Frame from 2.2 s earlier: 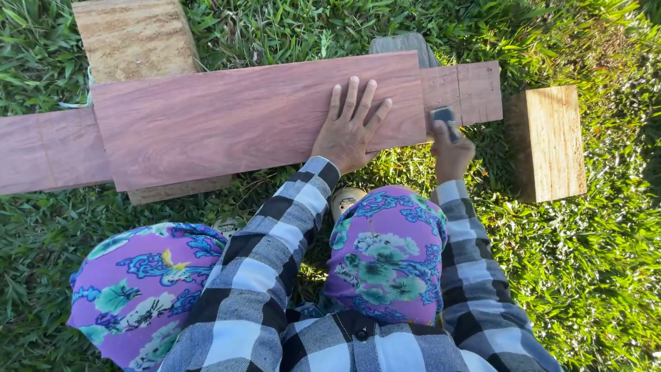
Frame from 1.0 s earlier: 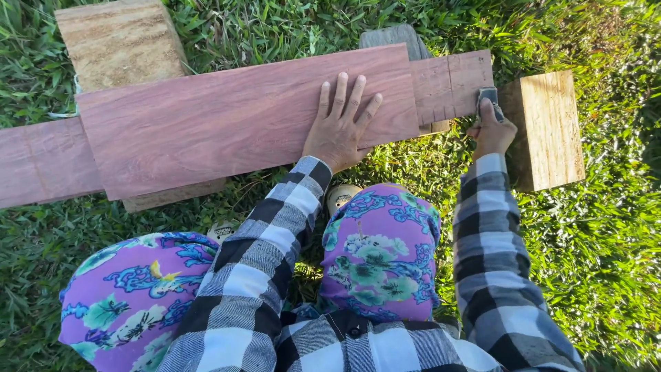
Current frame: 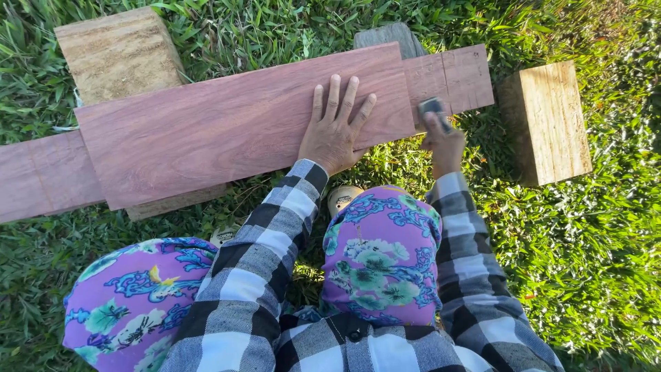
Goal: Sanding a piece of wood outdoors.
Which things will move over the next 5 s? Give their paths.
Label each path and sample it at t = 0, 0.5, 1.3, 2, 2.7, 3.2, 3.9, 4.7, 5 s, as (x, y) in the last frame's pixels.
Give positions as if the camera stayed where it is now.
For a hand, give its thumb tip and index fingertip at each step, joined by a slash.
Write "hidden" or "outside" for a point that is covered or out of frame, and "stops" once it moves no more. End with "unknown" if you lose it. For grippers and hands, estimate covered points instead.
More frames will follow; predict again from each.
small dark folded sandpaper pad: (432, 111) (433, 110) (446, 109) (480, 99) (453, 114) (425, 112) (476, 99) (444, 106) (428, 114)
right hand: (436, 112)/(433, 123) (425, 117)/(428, 133) (444, 113)/(441, 127) (480, 100)/(475, 116) (444, 119)/(440, 133) (421, 118)/(420, 133) (474, 101)/(469, 111) (442, 111)/(441, 131) (422, 119)/(422, 132)

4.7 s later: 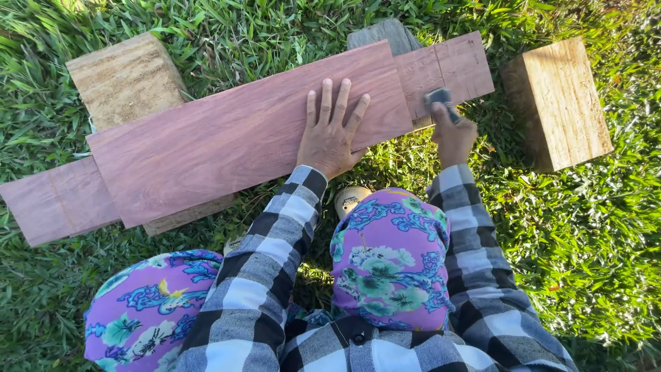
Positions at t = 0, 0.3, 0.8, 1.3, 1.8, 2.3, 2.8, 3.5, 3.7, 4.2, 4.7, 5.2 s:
small dark folded sandpaper pad: (439, 100) (422, 110) (433, 106) (478, 98) (478, 99) (482, 93) (476, 93) (434, 108) (439, 109) (418, 115) (420, 117) (419, 111)
right hand: (437, 105)/(438, 126) (416, 115)/(419, 128) (430, 114)/(429, 132) (482, 101)/(472, 106) (480, 100)/(469, 110) (486, 93)/(478, 98) (480, 92)/(472, 104) (438, 112)/(435, 126) (439, 111)/(437, 126) (420, 119)/(423, 129) (421, 121)/(423, 131) (418, 117)/(422, 128)

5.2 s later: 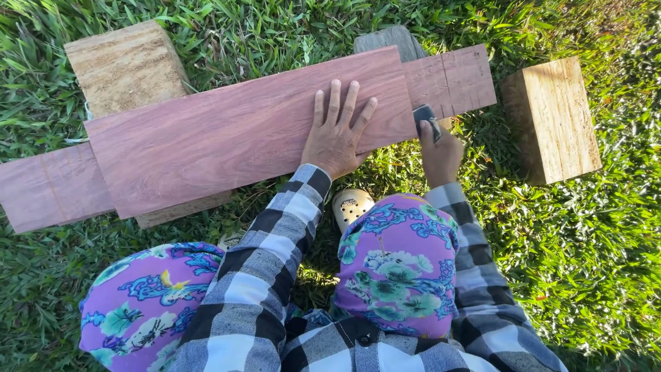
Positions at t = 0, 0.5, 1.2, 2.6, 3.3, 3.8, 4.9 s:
small dark folded sandpaper pad: (426, 118) (496, 67) (439, 84) (463, 55) (422, 107) (425, 83) (479, 228)
left hand: (371, 155)/(374, 98) (371, 158)/(375, 101) (374, 159)/(374, 103) (373, 161)/(377, 104) (373, 160)/(377, 101) (380, 155)/(385, 100) (355, 150)/(359, 103)
right hand: (424, 123)/(427, 134) (494, 75)/(503, 65) (450, 102)/(443, 87) (457, 84)/(455, 58) (434, 140)/(421, 110) (424, 116)/(420, 86) (487, 233)/(484, 223)

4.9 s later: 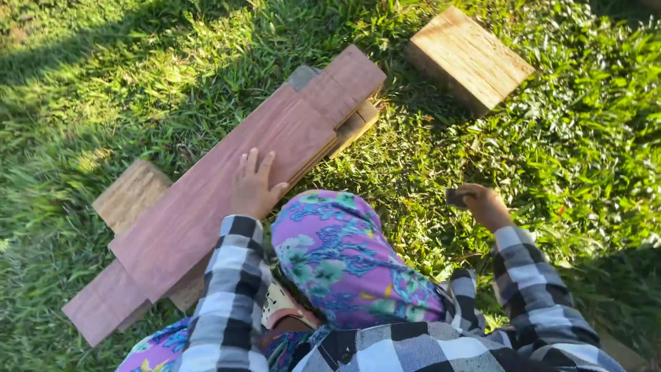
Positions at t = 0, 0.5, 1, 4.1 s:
small dark folded sandpaper pad: (455, 197) (433, 190) (423, 175) (222, 210)
left hand: (286, 186)/(270, 152) (186, 215)/(169, 201) (150, 233)/(128, 218) (260, 224)/(215, 207)
right hand: (464, 198)/(458, 190) (439, 191)/(443, 184) (428, 173)/(425, 166) (319, 138)/(325, 128)

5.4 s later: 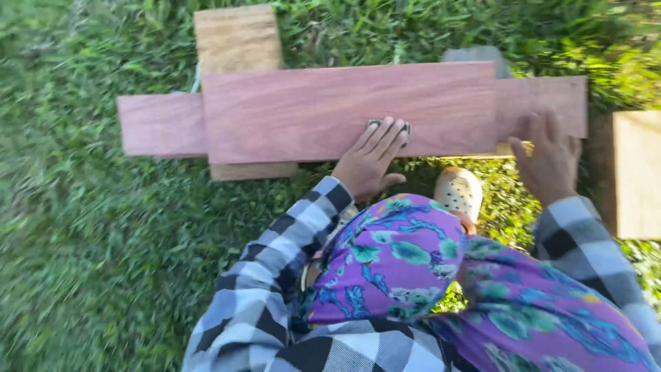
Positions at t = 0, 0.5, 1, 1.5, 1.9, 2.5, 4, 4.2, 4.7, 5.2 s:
small dark folded sandpaper pad: (390, 131) (371, 131) (308, 110) (272, 101) (261, 92) (328, 138) (401, 149) (478, 138) (464, 140) (473, 141)
left hand: (404, 181)/(402, 131) (406, 184)/(391, 132) (360, 141)/(320, 97) (322, 123)/(270, 90) (319, 120)/(275, 82) (340, 171)/(340, 137) (379, 191)/(412, 160) (452, 184)/(489, 150) (439, 190)/(474, 152) (450, 188)/(482, 154)

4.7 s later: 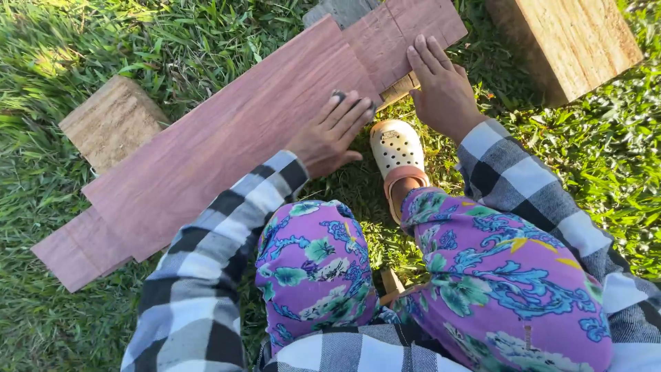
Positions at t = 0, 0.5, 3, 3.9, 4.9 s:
small dark folded sandpaper pad: (352, 103) (364, 98) (118, 278) (186, 254) (232, 201)
left hand: (360, 161)/(367, 110) (371, 153)/(378, 105) (170, 267)/(124, 264) (240, 261)/(190, 248) (276, 218)/(233, 202)
right hand: (412, 95)/(412, 48) (412, 93)/(412, 47) (443, 79)/(451, 65) (446, 85)/(451, 64) (438, 97)/(449, 80)

